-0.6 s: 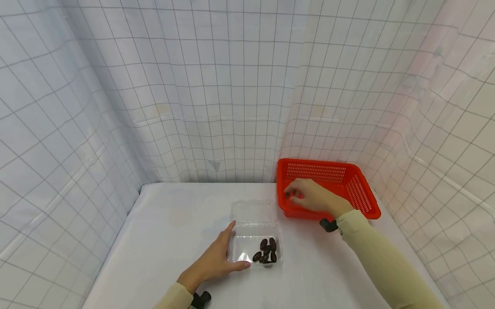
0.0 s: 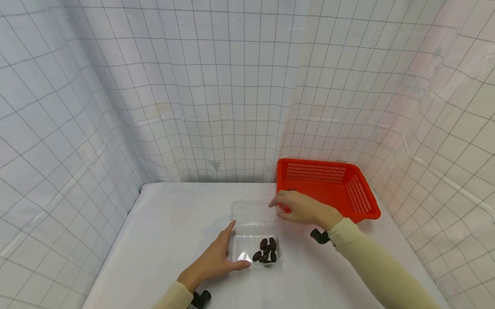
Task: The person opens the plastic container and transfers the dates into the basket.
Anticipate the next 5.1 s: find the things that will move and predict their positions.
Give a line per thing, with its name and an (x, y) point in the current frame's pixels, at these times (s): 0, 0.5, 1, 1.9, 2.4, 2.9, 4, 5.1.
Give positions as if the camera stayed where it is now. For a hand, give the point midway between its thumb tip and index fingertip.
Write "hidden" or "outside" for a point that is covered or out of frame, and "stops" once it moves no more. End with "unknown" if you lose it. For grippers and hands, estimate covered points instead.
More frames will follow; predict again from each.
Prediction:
right hand: (266, 211) (259, 227) (253, 239) (250, 250) (247, 250) (248, 250) (248, 247) (251, 241)

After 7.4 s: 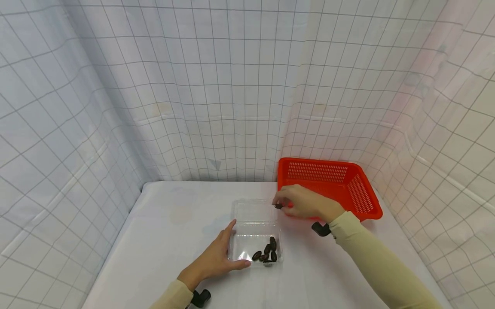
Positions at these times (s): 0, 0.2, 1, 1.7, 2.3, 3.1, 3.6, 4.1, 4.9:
dark brown date: (278, 205) (281, 203) (291, 193) (297, 189) hidden hidden hidden hidden hidden
right hand: (270, 208) (272, 206) (284, 195) (287, 189) (288, 188) (280, 194) (270, 207) (261, 232) (259, 249)

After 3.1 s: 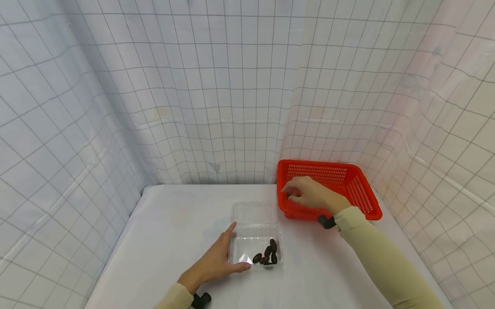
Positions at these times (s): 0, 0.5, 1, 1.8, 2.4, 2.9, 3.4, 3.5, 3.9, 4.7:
dark brown date: (273, 245) (273, 245) (273, 245) (272, 244) (269, 242) (271, 246) (270, 245) (269, 245) (265, 243) (266, 230)
right hand: (279, 196) (269, 208) (260, 234) (259, 251) (255, 251) (256, 252) (258, 250) (257, 249) (254, 246) (257, 234)

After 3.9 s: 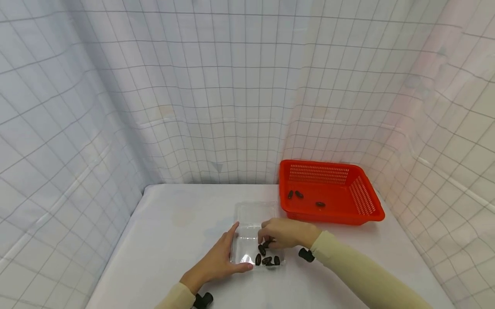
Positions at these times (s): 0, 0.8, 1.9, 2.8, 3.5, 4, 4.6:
dark brown date: (267, 244) (268, 231) (282, 207) (294, 193) (298, 189) hidden hidden
right hand: (256, 246) (259, 234) (273, 209) (285, 194) (288, 191) (289, 192) (280, 200)

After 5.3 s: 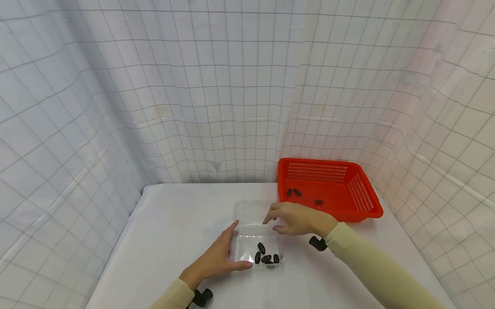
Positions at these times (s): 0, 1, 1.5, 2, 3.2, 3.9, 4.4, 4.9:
dark brown date: (261, 248) (261, 248) (262, 249) (261, 250) (265, 242) (273, 226) (283, 206) (293, 194)
right hand: (262, 227) (252, 252) (252, 252) (251, 253) (254, 247) (261, 231) (272, 211) (282, 198)

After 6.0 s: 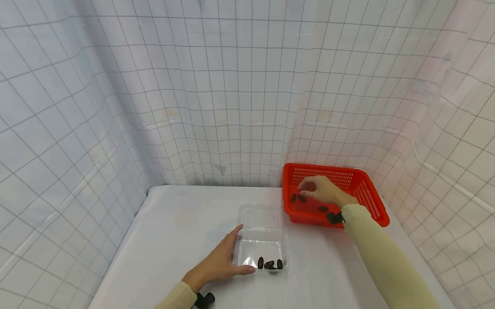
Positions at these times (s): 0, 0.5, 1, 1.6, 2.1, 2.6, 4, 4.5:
dark brown date: (261, 263) (261, 263) (261, 263) (261, 263) (261, 263) (261, 263) (261, 255) (265, 246)
right hand: (291, 193) (292, 192) (289, 200) (272, 222) (255, 246) (250, 259) (253, 258) (256, 249)

